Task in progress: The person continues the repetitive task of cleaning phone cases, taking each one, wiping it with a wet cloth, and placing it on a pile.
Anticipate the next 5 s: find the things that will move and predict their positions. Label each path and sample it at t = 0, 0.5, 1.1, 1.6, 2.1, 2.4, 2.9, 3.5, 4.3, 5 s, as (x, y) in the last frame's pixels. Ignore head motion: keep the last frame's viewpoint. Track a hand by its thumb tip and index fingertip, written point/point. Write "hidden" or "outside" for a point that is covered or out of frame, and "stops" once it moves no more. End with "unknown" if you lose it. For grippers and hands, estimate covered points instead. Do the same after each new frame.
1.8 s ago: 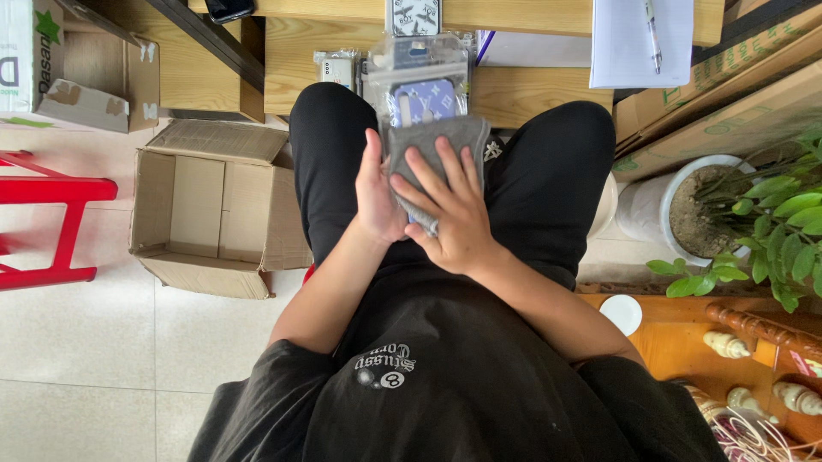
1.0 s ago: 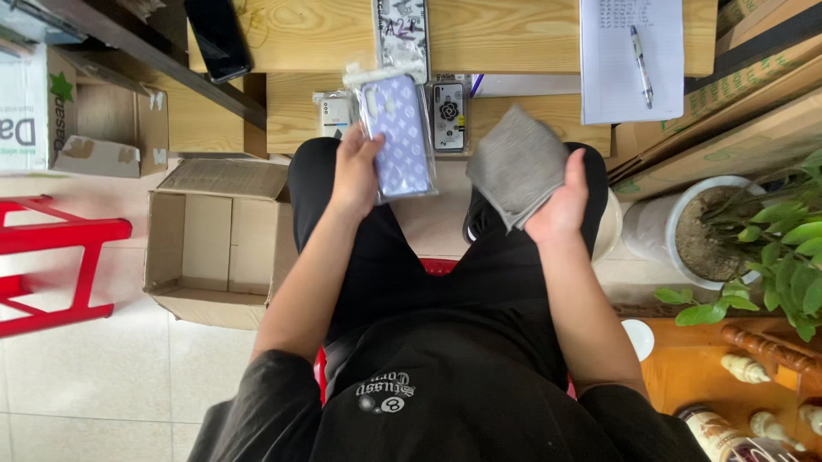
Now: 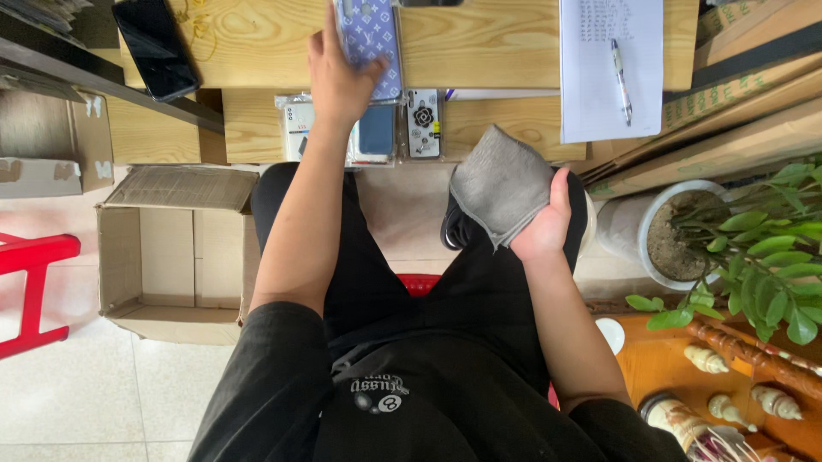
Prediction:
white phone case with black flower in plastic bag: (423, 122) (423, 122) (423, 122) (423, 122) (418, 122) (424, 120) (443, 180) (436, 278) (413, 280) (348, 243)
grey cleaning cloth: (501, 184) (526, 180) (506, 200) (499, 200) (510, 200) (513, 194) (532, 190) (472, 238) (484, 306) (423, 325)
left hand: (390, 59)/outside (428, 123)/(411, 106) (403, 131)/(404, 150) (418, 145)/(412, 165) (421, 148)/(419, 163) (430, 148)/(423, 158) (457, 244)/(436, 210) (458, 330)/(467, 268) (404, 279)/(405, 212) (364, 252)/(328, 181)
right hand: (565, 174)/(514, 159) (598, 179)/(545, 153) (579, 194)/(533, 169) (568, 192)/(518, 170) (581, 194)/(531, 166) (582, 189)/(538, 163) (582, 201)/(552, 171) (433, 320)/(431, 254) (499, 362)/(492, 278) (441, 346)/(406, 293)

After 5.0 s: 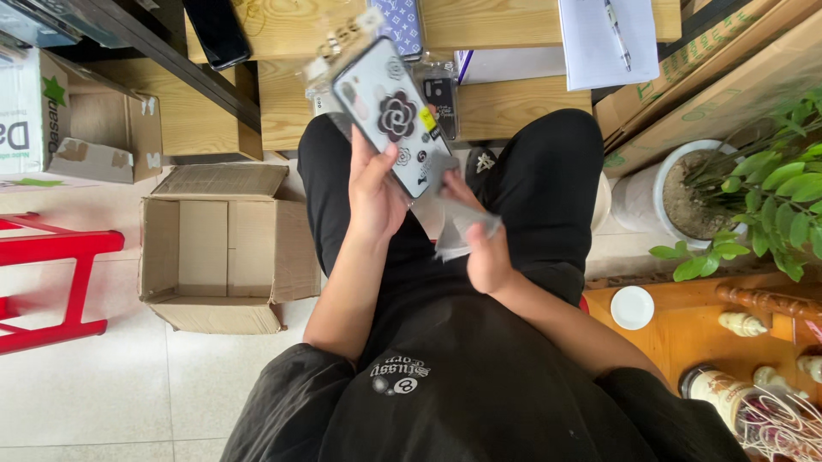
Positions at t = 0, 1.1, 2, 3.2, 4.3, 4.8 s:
white phone case with black flower in plastic bag: (394, 118) (430, 110) (436, 156) (422, 192) (413, 200) (381, 151)
grey cleaning cloth: (459, 221) (463, 200) (469, 216) (505, 142) (473, 125) (421, 210)
left hand: (403, 151)/(369, 98) (421, 151)/(422, 136) (414, 190)/(402, 132) (449, 198)/(456, 155) (455, 189)/(469, 149) (378, 153)/(379, 111)
right hand: (476, 232)/(440, 199) (470, 207)/(461, 176) (486, 247)/(458, 198) (518, 179)/(494, 121) (480, 153)/(475, 98) (413, 270)/(402, 219)

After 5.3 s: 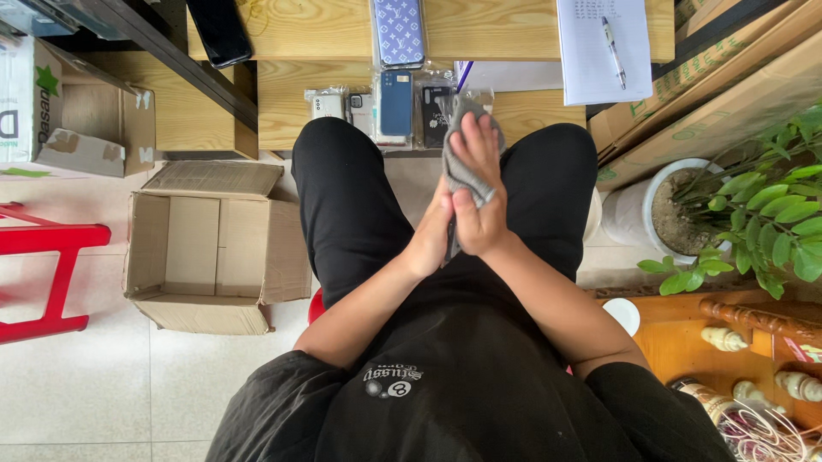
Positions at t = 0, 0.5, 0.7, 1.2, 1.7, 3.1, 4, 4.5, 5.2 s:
white phone case with black flower in plastic bag: (452, 193) (417, 157) (392, 146) (453, 206) (438, 196) hidden (443, 195) (449, 224) (446, 224)
grey cleaning cloth: (466, 151) (463, 182) (408, 223) (463, 157) (446, 176) (455, 181) (512, 192) (474, 176) (505, 176)
left hand: (449, 197)/(455, 155) (394, 157)/(396, 118) (368, 158)/(371, 120) (448, 199)/(456, 157) (444, 203)/(446, 161) (461, 207)/(480, 192) (445, 186)/(454, 136) (460, 218)/(463, 155) (445, 212)/(455, 148)
right hand: (462, 194)/(457, 140) (478, 216)/(452, 163) (412, 270)/(395, 220) (473, 203)/(454, 141) (458, 239)/(422, 188) (448, 250)/(423, 197) (550, 218)/(547, 185) (467, 227)/(462, 165) (537, 190)/(534, 187)

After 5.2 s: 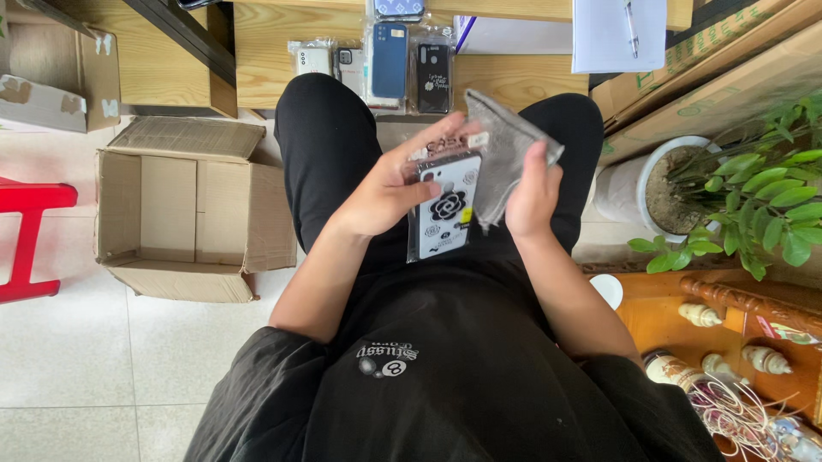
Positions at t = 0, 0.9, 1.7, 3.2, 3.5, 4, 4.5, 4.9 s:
white phone case with black flower in plastic bag: (446, 204) (433, 232) (441, 200) (440, 196) (433, 229) (445, 220) (436, 228) (433, 210)
grey cleaning cloth: (506, 151) (455, 162) (503, 156) (507, 167) (448, 154) (498, 142) (456, 154) (483, 180)
left hand: (445, 191)/(459, 121) (454, 196)/(467, 136) (444, 185)/(448, 117) (438, 185)/(445, 113) (446, 197)/(462, 160) (448, 199)/(459, 128) (442, 206)/(456, 152) (424, 180)/(421, 105)
right hand: (540, 168)/(535, 164) (434, 234)/(411, 176) (527, 179)/(511, 156) (523, 194)/(506, 145) (439, 209)/(431, 148) (514, 150)/(500, 132) (452, 219)/(433, 167) (503, 188)/(486, 166)

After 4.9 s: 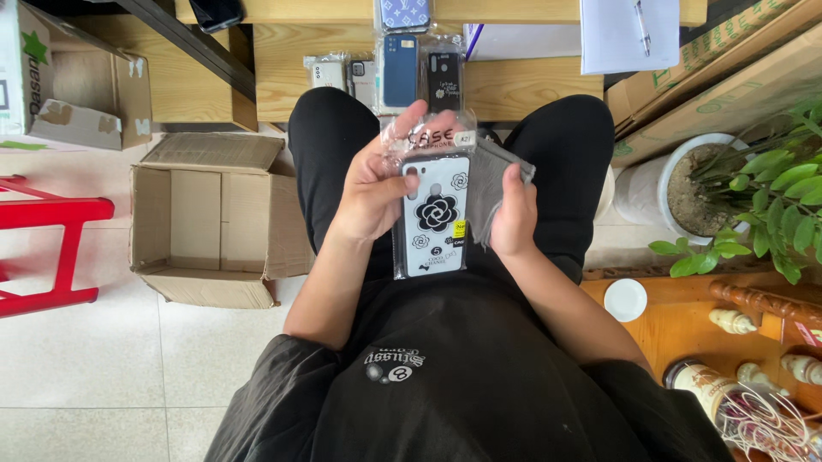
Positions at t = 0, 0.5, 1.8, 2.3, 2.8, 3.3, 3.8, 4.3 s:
white phone case with black flower in plastic bag: (435, 213) (400, 161) (424, 123) (457, 199) (416, 136) (451, 125) (471, 172) (391, 121)
grey cleaning cloth: (491, 184) (464, 226) (438, 190) (483, 119) (502, 142) (450, 162) (502, 99) (444, 216)
left hand: (426, 184)/(421, 111) (354, 118)/(360, 103) (393, 147)/(417, 110) (457, 179)/(463, 129) (403, 143)/(390, 90) (405, 162)/(426, 117) (467, 214)/(459, 129) (383, 152)/(353, 89)
right hand: (511, 190)/(494, 169) (460, 233)/(445, 192) (414, 256)/(400, 210) (453, 175)/(455, 111) (502, 193)/(503, 120) (427, 214)/(427, 149) (513, 111)/(511, 49) (445, 242)/(441, 189)

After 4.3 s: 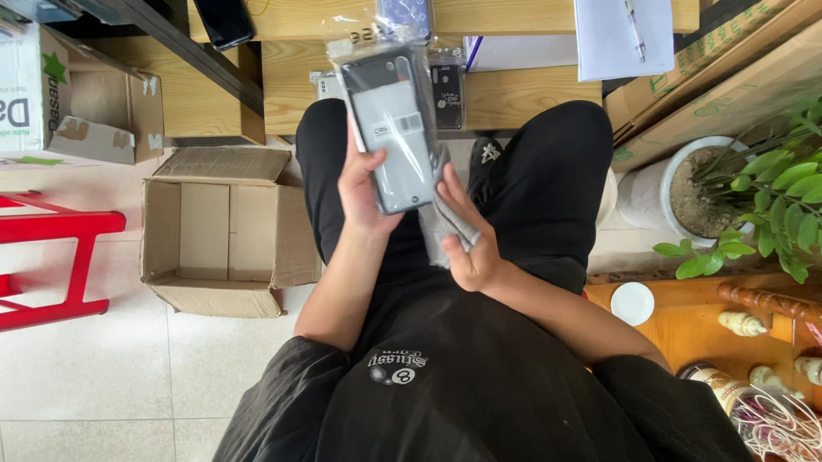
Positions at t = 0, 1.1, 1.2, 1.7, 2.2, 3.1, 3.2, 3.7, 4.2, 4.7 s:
white phone case with black flower in plastic bag: (392, 128) (442, 158) (425, 143) (438, 157) (443, 154) (461, 194) (468, 191) (408, 146) (448, 169) (439, 159)
grey cleaning cloth: (444, 216) (521, 137) (511, 159) (481, 156) (516, 131) (477, 131) (492, 120) (431, 224) (460, 169) (474, 183)
left hand: (385, 158)/(355, 98) (425, 197)/(418, 115) (411, 170)/(397, 107) (423, 172)/(418, 118) (428, 171)/(420, 119) (460, 181)/(469, 136) (466, 192)/(480, 140) (402, 151)/(395, 112) (443, 184)/(434, 133) (462, 188)/(455, 139)
right hand: (446, 241)/(441, 190) (555, 174)/(555, 145) (525, 179)/(527, 137) (476, 196)/(472, 140) (537, 137)/(521, 111) (474, 157)/(481, 97) (490, 146)/(493, 87) (444, 281)/(418, 224) (475, 217)/(454, 158) (477, 185)/(463, 159)

